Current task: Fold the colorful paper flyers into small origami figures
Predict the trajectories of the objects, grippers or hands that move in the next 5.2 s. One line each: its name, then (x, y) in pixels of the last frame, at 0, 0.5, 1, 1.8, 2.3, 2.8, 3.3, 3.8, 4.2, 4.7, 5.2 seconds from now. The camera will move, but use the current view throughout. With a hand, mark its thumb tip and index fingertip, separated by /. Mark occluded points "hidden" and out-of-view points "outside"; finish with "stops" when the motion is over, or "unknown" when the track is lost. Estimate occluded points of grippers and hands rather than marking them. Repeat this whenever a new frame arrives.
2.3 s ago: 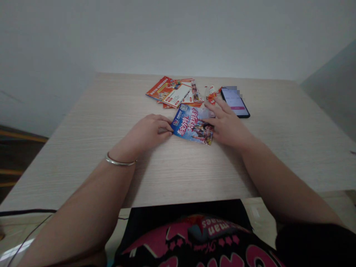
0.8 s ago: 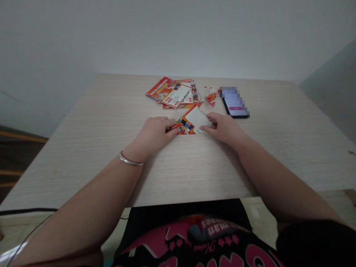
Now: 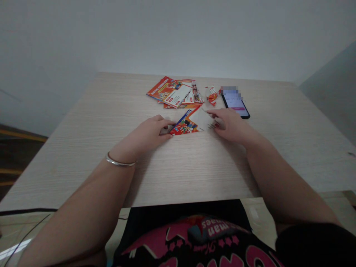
blue printed paper flyer: (192, 121) (192, 120) (193, 120) (195, 121) (197, 121) (195, 122) (197, 122) (197, 124) (201, 125) stops
left hand: (171, 134)/(175, 125) (175, 134)/(178, 133) (174, 134)/(178, 131) (182, 139)/(183, 137) (184, 138)/(183, 139) (189, 140)/(188, 140) (185, 138)/(185, 137) (186, 140)/(190, 141) (187, 142)/(193, 142) (188, 144)/(192, 143) (190, 142)/(194, 141)
right hand: (213, 128)/(205, 116) (206, 130)/(197, 135) (202, 139)/(198, 139) (207, 124)/(206, 129) (204, 124)/(208, 127) (202, 128)/(203, 126) (199, 132)/(203, 132) (201, 132)/(203, 132) (205, 131)/(205, 131) (202, 133)/(206, 130) (202, 132)/(204, 129)

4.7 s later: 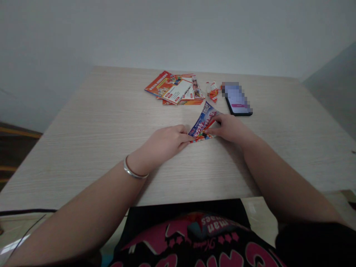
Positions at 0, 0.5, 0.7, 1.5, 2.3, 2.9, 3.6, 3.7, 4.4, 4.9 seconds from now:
right hand: (203, 131)/(208, 127) (203, 129)/(205, 127) (203, 130)/(207, 127) (208, 127)/(211, 122) (200, 134)/(200, 137) (199, 134)/(202, 135) stops

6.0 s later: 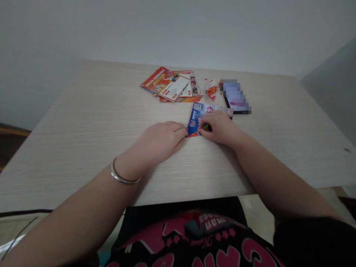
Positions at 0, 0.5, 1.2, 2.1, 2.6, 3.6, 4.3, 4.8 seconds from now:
left hand: (186, 140)/(186, 138) (196, 152)/(198, 135) (196, 150)/(196, 136) (201, 148)/(204, 132) (200, 148)/(204, 132) (182, 145)/(177, 147) (190, 143)/(195, 136) (191, 143)/(192, 141)
right hand: (200, 130)/(201, 131) (204, 124)/(209, 113) (210, 120)/(214, 124) (211, 122)/(214, 123) (206, 125)/(208, 124) (203, 131)/(206, 123) (202, 131)/(207, 123) (209, 130)/(219, 125)

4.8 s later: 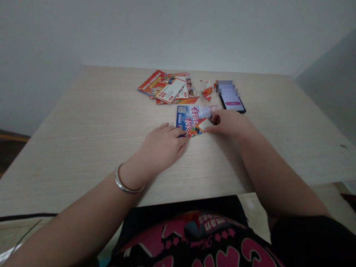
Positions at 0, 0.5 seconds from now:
left hand: (187, 143)/(188, 142) (181, 144)/(179, 145)
right hand: (205, 131)/(214, 126) (214, 129)/(228, 130)

